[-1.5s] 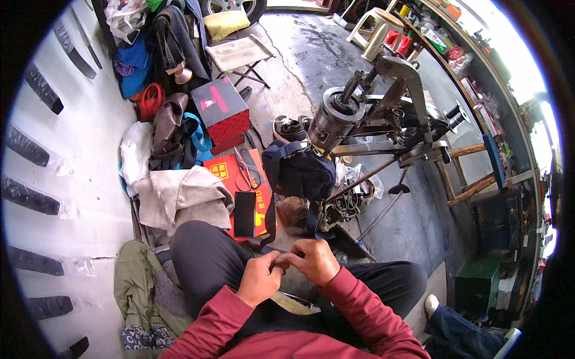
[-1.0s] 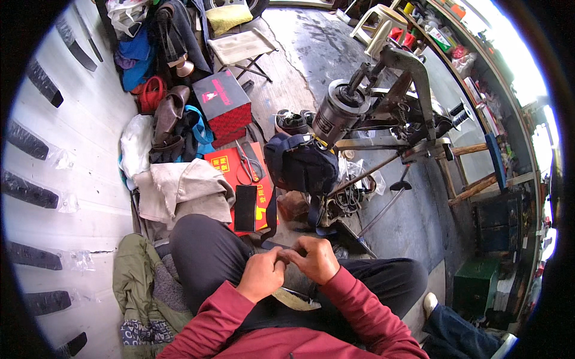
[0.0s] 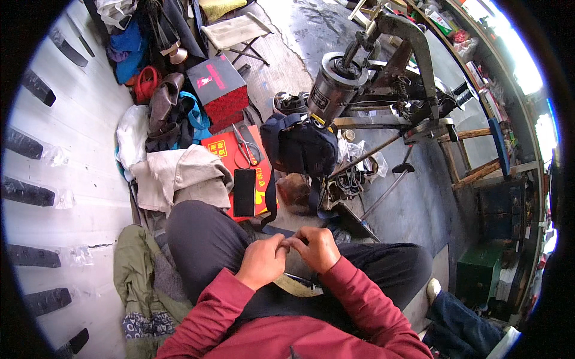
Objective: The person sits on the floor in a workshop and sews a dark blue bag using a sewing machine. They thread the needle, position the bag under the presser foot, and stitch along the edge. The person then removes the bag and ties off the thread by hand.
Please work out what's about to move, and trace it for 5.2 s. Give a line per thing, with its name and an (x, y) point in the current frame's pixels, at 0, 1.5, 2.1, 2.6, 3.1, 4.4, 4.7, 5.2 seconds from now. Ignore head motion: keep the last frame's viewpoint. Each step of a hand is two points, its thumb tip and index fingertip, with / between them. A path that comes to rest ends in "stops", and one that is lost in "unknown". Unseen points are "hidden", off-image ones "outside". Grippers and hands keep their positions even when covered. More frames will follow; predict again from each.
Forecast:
right hand: (288, 241)/(294, 241) (281, 240)/(288, 237) (281, 238)/(291, 236) (281, 234)/(291, 236) (282, 233)/(292, 238) (290, 230)/(291, 229) (290, 235)/(297, 235) (287, 238)/(292, 235)

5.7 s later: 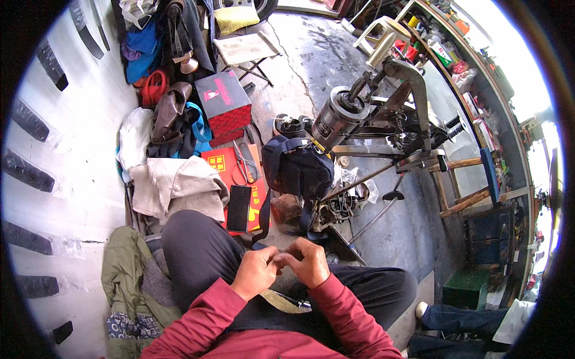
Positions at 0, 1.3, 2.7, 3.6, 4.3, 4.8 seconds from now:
thin sewing thread: hidden hidden (228, 108) (428, 17) (429, 9) (430, 10)
left hand: (277, 259)/(279, 261) (275, 260)/(280, 259) (158, 147)/(158, 155) (374, 46)/(370, 51) (371, 36)/(366, 38) (373, 37)/(367, 39)
right hand: (280, 254)/(289, 255) (278, 255)/(285, 253) (323, 77)/(327, 68) unknown

